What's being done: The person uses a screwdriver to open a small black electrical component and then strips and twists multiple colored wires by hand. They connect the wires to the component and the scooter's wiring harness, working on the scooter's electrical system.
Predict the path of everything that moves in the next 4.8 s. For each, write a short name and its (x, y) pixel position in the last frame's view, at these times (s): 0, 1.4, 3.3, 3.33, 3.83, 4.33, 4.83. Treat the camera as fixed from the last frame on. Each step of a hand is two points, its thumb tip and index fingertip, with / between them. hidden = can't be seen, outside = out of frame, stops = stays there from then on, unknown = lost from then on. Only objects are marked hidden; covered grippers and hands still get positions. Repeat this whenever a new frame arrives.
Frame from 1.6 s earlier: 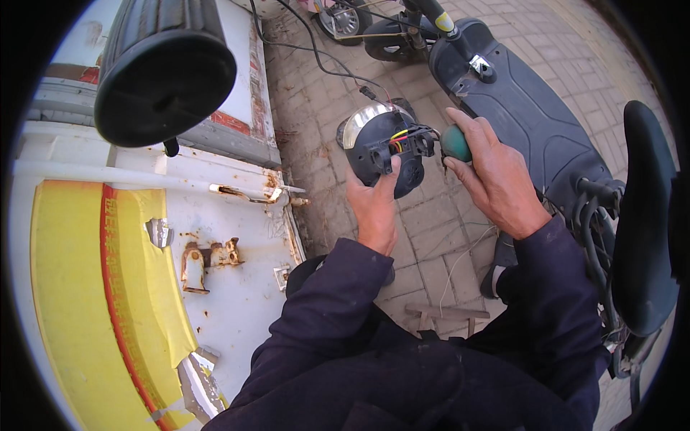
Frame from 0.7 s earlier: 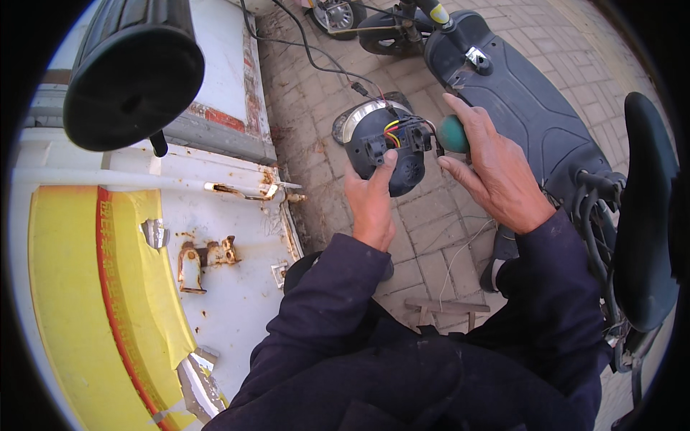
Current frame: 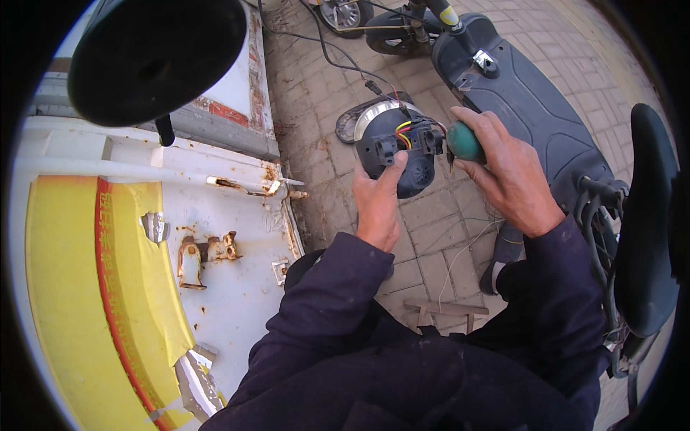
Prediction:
right hand: (458, 165)/(463, 114) (450, 153)/(483, 134) (452, 149)/(477, 131) (451, 150)/(475, 129) (457, 162)/(459, 118) (450, 160)/(459, 107) (448, 152)/(475, 129)

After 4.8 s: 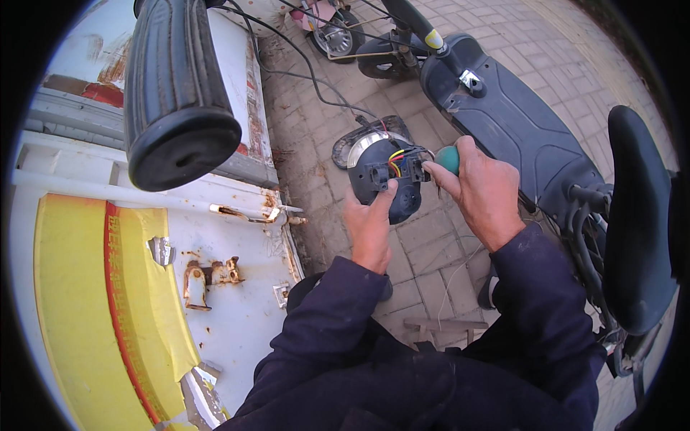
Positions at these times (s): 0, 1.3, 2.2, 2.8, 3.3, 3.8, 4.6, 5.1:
right hand: (435, 176)/(460, 152) (430, 172)/(453, 148) (431, 172)/(459, 148) (427, 168)/(458, 151) (430, 173)/(447, 143) (433, 181)/(441, 140) (431, 177)/(442, 148) (429, 176)/(445, 142)

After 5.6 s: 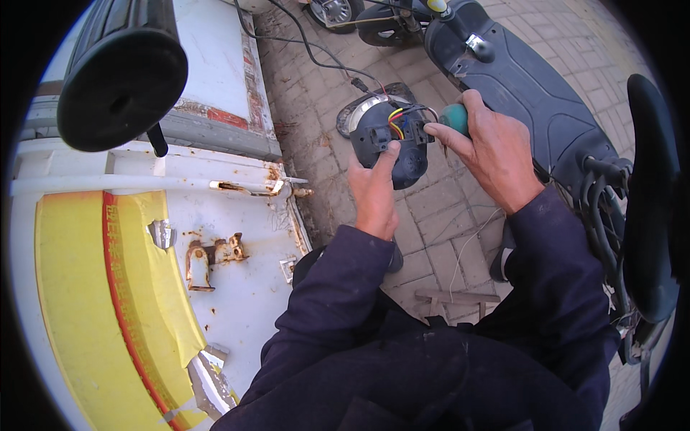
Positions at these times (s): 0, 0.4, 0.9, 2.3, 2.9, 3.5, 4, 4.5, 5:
black headlight with chrome rim: (389, 140) (388, 141) (384, 140) (385, 137) (387, 138) (385, 133) (406, 147) (412, 143) (412, 147)
green-handled screwdriver: (453, 120) (451, 117) (450, 126) (449, 125) (450, 121) (477, 115) (452, 126) (458, 170) (459, 166)
left hand: (395, 143)/(379, 133) (397, 143)/(379, 134) (393, 145)/(378, 137) (394, 143)/(379, 134) (393, 142)/(376, 136) (376, 134)/(376, 130) (396, 143)/(398, 138) (402, 140)/(410, 139) (395, 145)/(360, 127)
right hand: (436, 131)/(463, 107) (434, 130)/(460, 107) (439, 143)/(446, 99) (441, 145)/(448, 100) (433, 135)/(455, 104) (456, 124)/(462, 108) (439, 138)/(436, 111) (429, 147)/(437, 156) (431, 147)/(438, 151)

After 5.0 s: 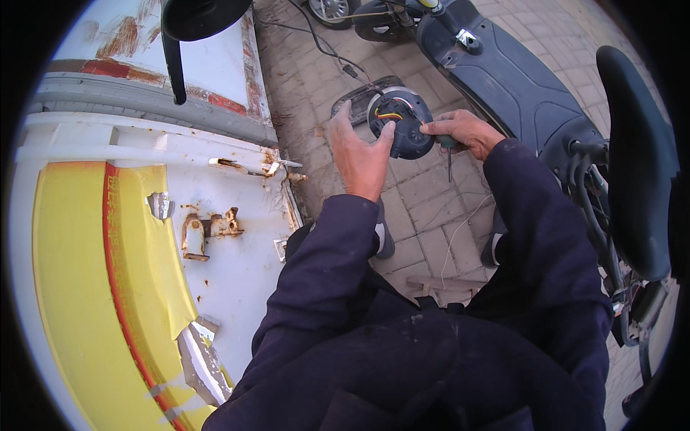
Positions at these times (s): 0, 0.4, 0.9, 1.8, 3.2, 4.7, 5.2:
black headlight with chrome rim: (401, 123) (393, 155) (376, 170) (361, 143) (376, 135) stops
green-handled screwdriver: (447, 147) (444, 166) (482, 175) hidden hidden hidden hidden
bundle of colored wires: hidden (480, 234) (480, 234) (480, 234) (572, 263) (527, 289) (521, 226)
left hand: (386, 124)/(354, 109) (361, 134)/(358, 126) (340, 157)/(347, 156) (333, 144)/(340, 146) (544, 219)/(545, 206) (471, 194)/(457, 185) (417, 196)/(415, 182)
right hand: (420, 128)/(428, 134) (414, 151)/(422, 154) (465, 149)/(464, 144) (501, 310)/(504, 313) (619, 230)/(610, 256) (578, 285)/(573, 281) (604, 263)/(587, 256)

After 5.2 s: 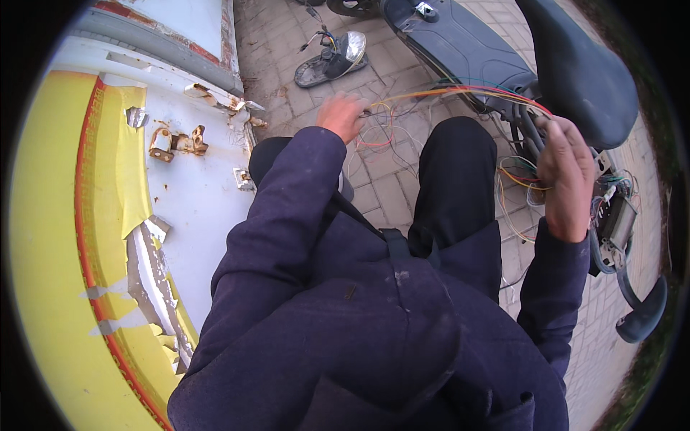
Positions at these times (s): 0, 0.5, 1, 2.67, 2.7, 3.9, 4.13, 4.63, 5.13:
bundle of colored wires: (458, 92) (452, 81) (462, 90) (477, 102) (477, 103) (527, 105) (562, 148) (534, 109) (515, 58)
left hand: (371, 122)/(369, 111) (367, 116)/(368, 115) (368, 124)/(367, 113) (363, 124)/(349, 119) (362, 123)/(348, 119) (273, 90)/(264, 80) (355, 109)/(361, 57) (452, 108)/(449, 96) (365, 98)/(375, 93)
right hand: (547, 126)/(530, 126) (539, 93)/(520, 95) (541, 83)/(520, 87) (635, 144)/(623, 125) (637, 148)/(625, 130) unknown

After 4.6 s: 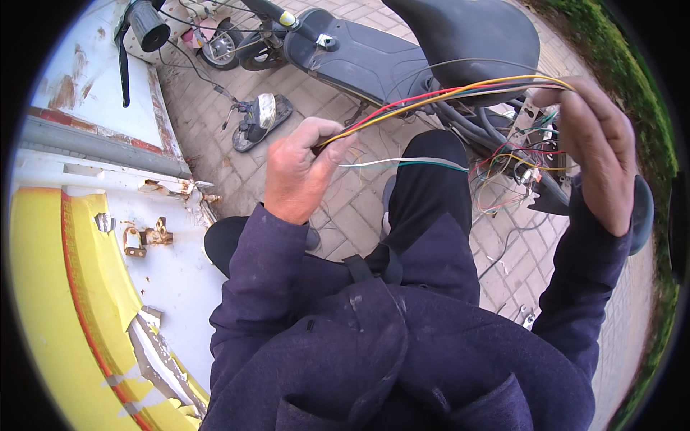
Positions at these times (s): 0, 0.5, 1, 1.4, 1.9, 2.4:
bundle of colored wires: (447, 93) (387, 60) (397, 69) (418, 70) (434, 66) (428, 84)
left hand: (348, 136)/(342, 127) (279, 156)/(286, 148) (263, 138)/(266, 128) (354, 189)/(354, 181) (374, 147)/(378, 143) (295, 125)/(296, 124)
right hand: (571, 103)/(545, 87) (603, 48)/(584, 56) (572, 58)/(550, 61) (526, 46)/(499, 55) (559, 55)/(527, 50) (551, 92)/(525, 95)

